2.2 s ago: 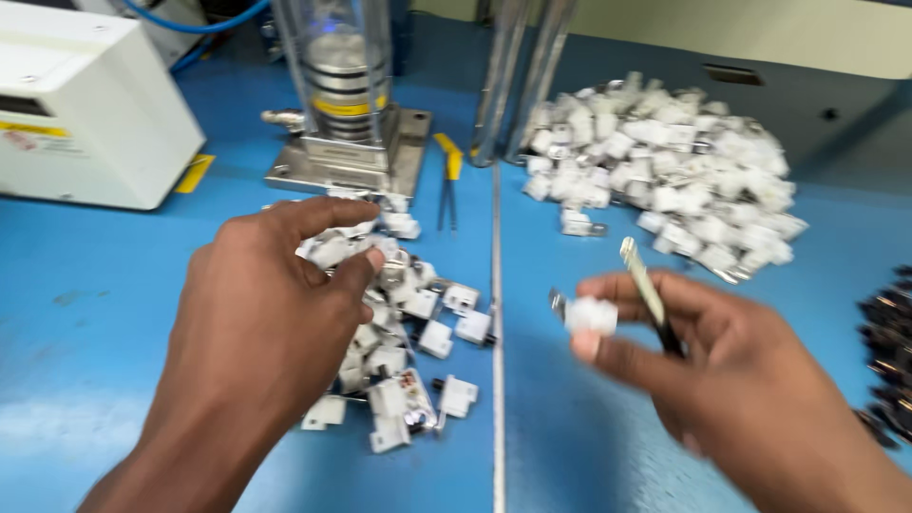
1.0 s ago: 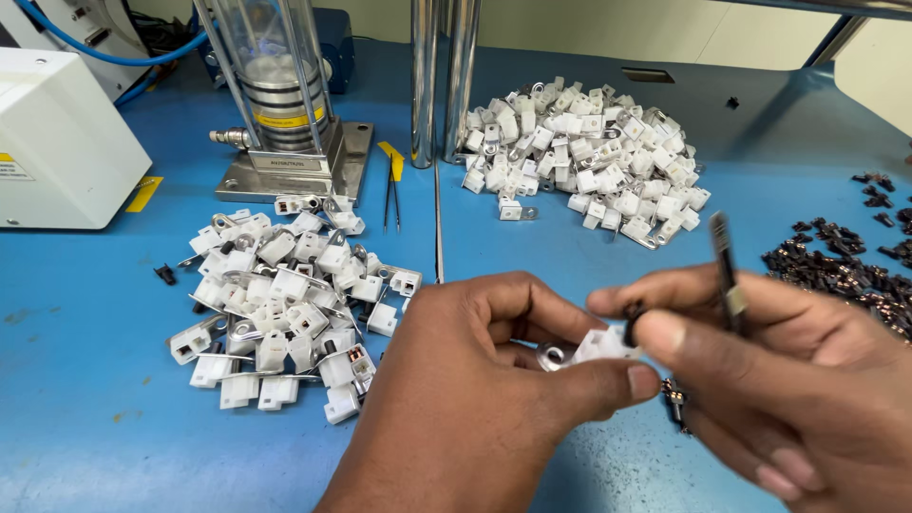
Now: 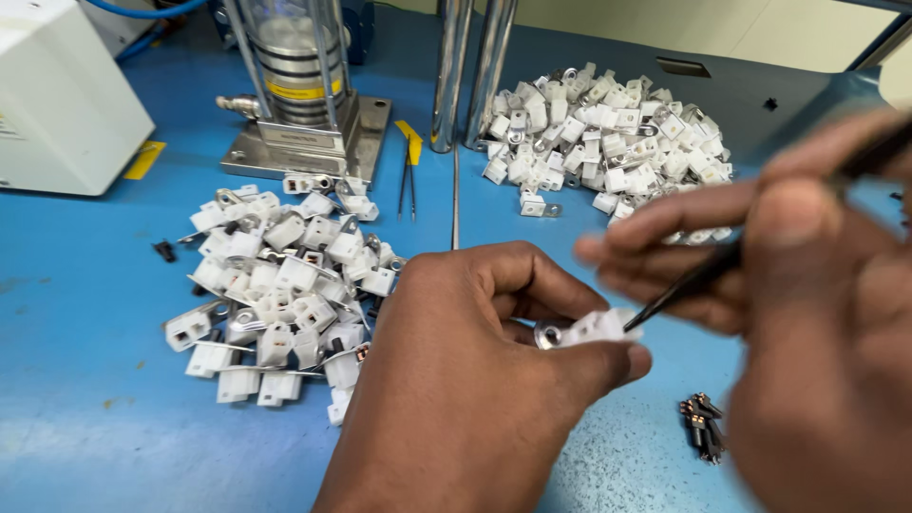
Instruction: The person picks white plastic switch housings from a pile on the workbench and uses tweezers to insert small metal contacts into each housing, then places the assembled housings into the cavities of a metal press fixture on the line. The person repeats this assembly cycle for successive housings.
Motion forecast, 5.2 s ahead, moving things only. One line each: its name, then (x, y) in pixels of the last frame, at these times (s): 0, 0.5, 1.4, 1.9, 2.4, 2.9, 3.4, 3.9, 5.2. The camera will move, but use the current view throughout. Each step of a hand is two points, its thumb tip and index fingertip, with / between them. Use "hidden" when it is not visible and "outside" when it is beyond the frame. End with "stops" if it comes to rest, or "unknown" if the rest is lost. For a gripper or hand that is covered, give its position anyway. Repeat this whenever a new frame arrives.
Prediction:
black tweezers: (727, 259) (576, 206) (785, 415) (794, 387) (763, 328) (791, 233) (766, 260) (670, 268) (785, 436)
white plastic switch housing: (598, 329) (289, 222) hidden hidden hidden hidden hidden hidden hidden
white plastic switch housing: (533, 205) (537, 207) (594, 399) (632, 392) (636, 347) (650, 354) (627, 354) (583, 360) (283, 241)
small black and copper contact: hidden hidden (739, 435) (698, 392) (645, 336) (666, 348) (638, 347) hidden hidden
left hand: (626, 372)/(582, 344) (312, 247)/(295, 200) (629, 427)/(604, 404) (666, 431)/(631, 401) (671, 384)/(615, 346) (682, 402)/(647, 368) (672, 398)/(621, 359) (619, 387)/(605, 353) (689, 453)/(642, 446)
right hand: (771, 178)/(668, 207) (558, 226)/(566, 208) (734, 439)/(735, 419) (743, 403)/(751, 393) (695, 351)/(696, 329) (872, 181)/(825, 169) (829, 209)/(784, 200) (615, 206)/(612, 208) (737, 455)/(742, 433)

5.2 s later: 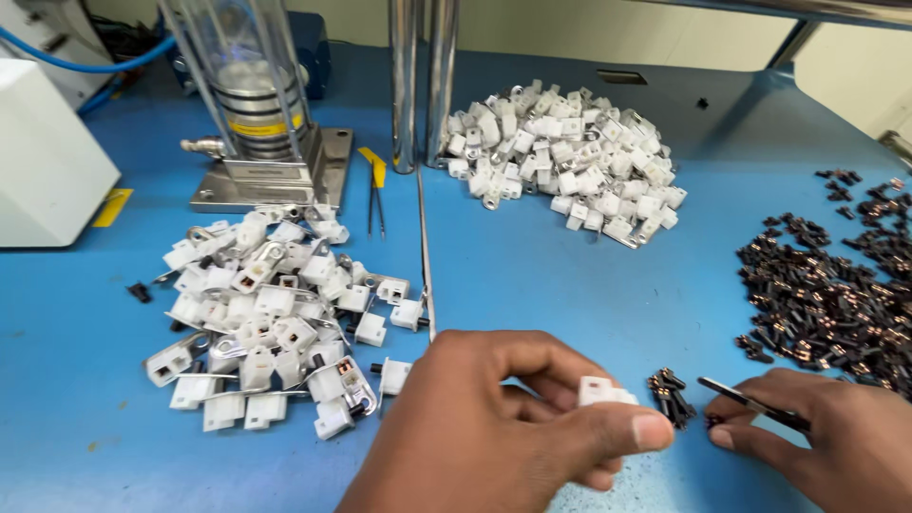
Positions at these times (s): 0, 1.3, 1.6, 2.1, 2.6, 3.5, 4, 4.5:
black tweezers: (755, 405) (714, 219) (683, 247) (508, 166) (543, 252) (705, 360) (710, 299) (746, 219)
white plastic switch housing: (603, 395) (602, 346) (566, 349) (310, 272) (263, 274) stops
white plastic switch housing: hidden hidden hidden (504, 187) (521, 233) (583, 389) (589, 341) (580, 334)
small black and copper contact: (715, 423) (612, 340) hidden hidden hidden hidden hidden hidden
small black and copper contact: hidden hidden hidden hidden hidden (666, 388) (603, 326) (588, 320)
left hand: (652, 419)/(615, 422) (644, 384)/(605, 375) (610, 375)/(589, 351) (320, 306)/(286, 302) (519, 331)/(511, 268) (622, 423)/(586, 406) (623, 381)/(591, 367) (615, 372)/(581, 355)
right hand: (715, 430)/(717, 408) (742, 110)/(696, 122) (663, 236)/(653, 236) (499, 199)/(507, 175) (520, 294)/(554, 310) (685, 397)/(689, 393) (647, 322)/(650, 315) (725, 153)/(706, 174)

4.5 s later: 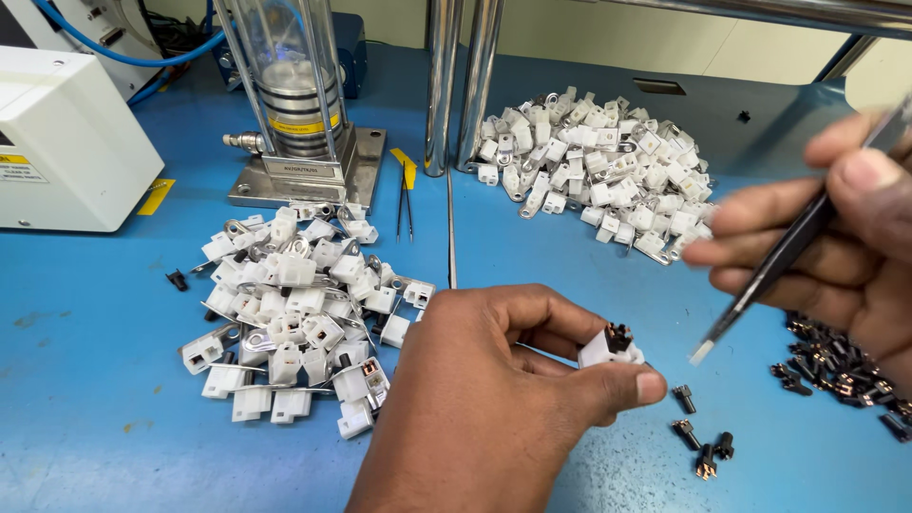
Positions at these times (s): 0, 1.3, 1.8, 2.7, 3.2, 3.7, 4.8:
black tweezers: (791, 242) (697, 299) (563, 190) (737, 371) (771, 343) (826, 399) (682, 262)
white plastic switch housing: (608, 352) (595, 345) (312, 254) hidden hidden hidden hidden
white plastic switch housing: (536, 194) (536, 194) (544, 199) (594, 415) (629, 366) (619, 361) (453, 289)
small black and copper contact: (684, 398) (684, 398) (684, 398) hidden hidden (629, 353) hidden
left hand: (644, 394)/(607, 373) (640, 381)/(593, 348) (339, 271)/(317, 246) (631, 446)/(610, 423) (660, 382)/(618, 370) (637, 392)/(603, 372) (479, 308)/(466, 283)
right hand: (772, 173)/(749, 193) (715, 174)/(677, 159) (543, 218)/(544, 183) (683, 412)/(718, 417) (656, 348)/(676, 344) (785, 298)/(745, 304) (612, 194)/(600, 195)

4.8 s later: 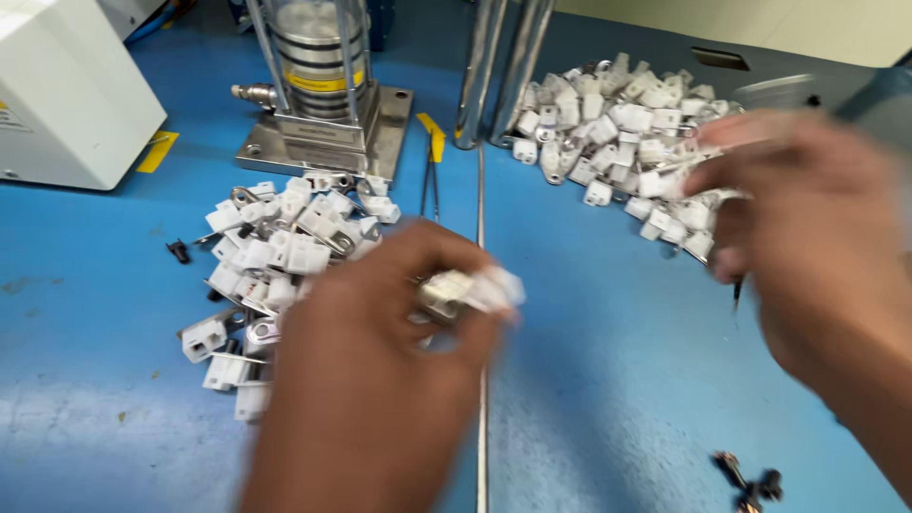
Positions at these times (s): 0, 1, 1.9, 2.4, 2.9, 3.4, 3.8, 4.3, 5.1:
black tweezers: (741, 271) (805, 420) (795, 442) (844, 283) (641, 186) (552, 143) (650, 436) (735, 447) (811, 360)
white plastic switch housing: (551, 158) (622, 462) (638, 377) (661, 373) (491, 291) hidden hidden hidden hidden
white plastic switch housing: (524, 150) (524, 150) (524, 150) (524, 150) (524, 150) (528, 156) (597, 464) (615, 452) (653, 426)
small black and copper contact: (728, 467) (715, 455) (712, 434) (732, 422) hidden hidden hidden hidden hidden
small black and copper contact: (750, 497) (750, 497) (750, 497) (750, 497) (750, 497) (722, 482) (706, 473) (691, 465) (707, 377)
left hand: (512, 311)/(498, 280) (676, 512)/(634, 467) (706, 443)/(650, 394) (722, 439)/(672, 401) (523, 308)/(503, 301) (403, 229)/(387, 165) (659, 497)/(644, 418) unknown
right hand: (669, 186)/(653, 184) (726, 449)/(747, 434) (741, 373)/(720, 364) (888, 199)/(830, 217) (683, 161)/(670, 146) (532, 175)/(555, 179) (670, 452)/(673, 484) (703, 491)/(696, 459) (748, 397)/(738, 377)

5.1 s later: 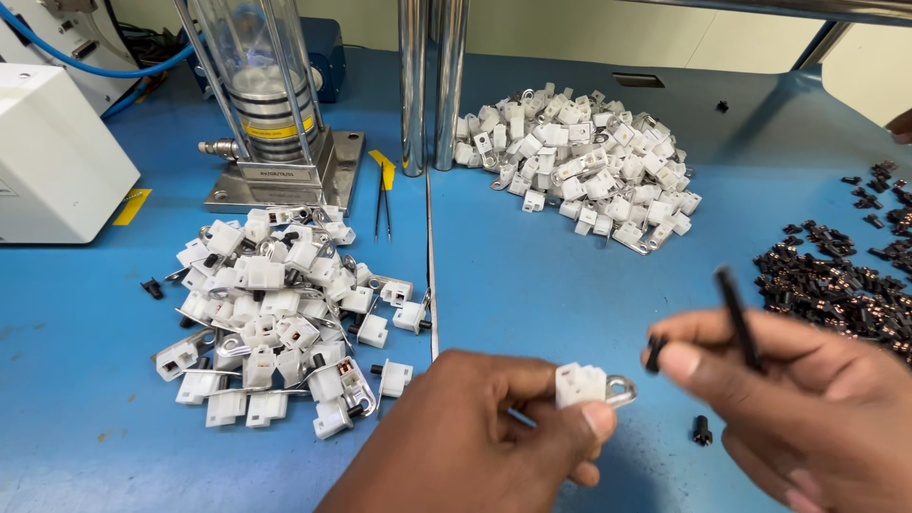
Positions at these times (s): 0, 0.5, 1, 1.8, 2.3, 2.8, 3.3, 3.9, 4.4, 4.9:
black tweezers: (740, 325) (714, 298) (809, 189) (704, 308) (688, 310) (680, 313) (694, 322) (717, 366) (741, 258) (659, 242)
white plastic switch housing: (581, 385) (604, 353) (625, 349) (588, 361) (577, 373) (578, 379) (621, 399) (593, 378) (599, 366) (541, 354)
small black and copper contact: (654, 353) (603, 344) (627, 341) (616, 360) (607, 361) (597, 366) (598, 368) (600, 370) (611, 359) hidden
left hand: (605, 426)/(594, 446) (633, 377)/(600, 386) (656, 372)/(621, 395) (603, 399)/(608, 371) (622, 398)/(604, 417) (625, 402)/(611, 420) (605, 375)/(638, 405) (615, 408)/(626, 383) (623, 397)/(611, 370) (577, 369)/(557, 370)
right hand: (693, 367)/(686, 352) (677, 329)/(647, 311) (778, 201)/(758, 203) (644, 338)/(658, 339) (621, 335)/(633, 337) (626, 362)/(639, 333) (643, 349)/(616, 344) (701, 298)/(677, 290) (771, 174)/(750, 171) (652, 216)/(642, 218)

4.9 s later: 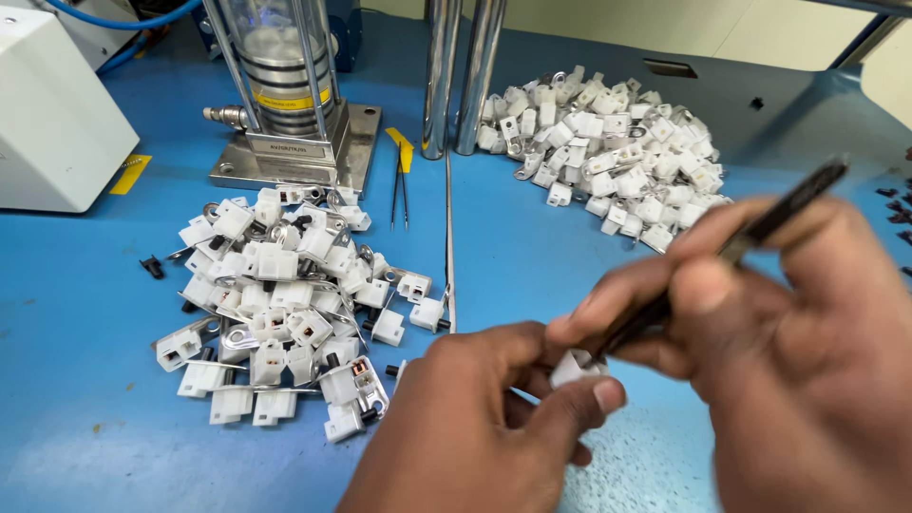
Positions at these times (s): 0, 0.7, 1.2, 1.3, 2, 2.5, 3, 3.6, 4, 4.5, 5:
black tweezers: (720, 259) (604, 186) (787, 431) (780, 450) (709, 455) (803, 333) (750, 361) (767, 255) (747, 246) (697, 276) (750, 281)
white plastic switch housing: hidden (581, 198) (596, 458) (601, 447) (559, 389) (604, 386) (596, 370) (621, 374) (627, 364) (606, 357) (608, 333)
small black and copper contact: (732, 458) (732, 458) (732, 458) (732, 458) (732, 458) (671, 323) (601, 375) (634, 376) (633, 362) (624, 343) (615, 324)
left hand: (605, 383)/(579, 379) (415, 236)/(393, 215) (628, 505)/(608, 466) (632, 494)/(610, 460) (592, 422)/(568, 401) (645, 414)/(615, 397) (630, 405)/(598, 383) (660, 413)/(629, 401) (660, 399)/(620, 377) (640, 389)/(604, 368) (643, 361)/(617, 340)
right hand: (717, 231)/(699, 230) (578, 221)/(600, 222) (703, 454)/(682, 409) (706, 461)/(685, 417) (635, 474)/(621, 424) (679, 361)/(678, 343) (683, 352)/(675, 337) (850, 151)/(796, 138) (787, 104)/(733, 101) (751, 126)/(704, 132) (666, 227)/(664, 223)

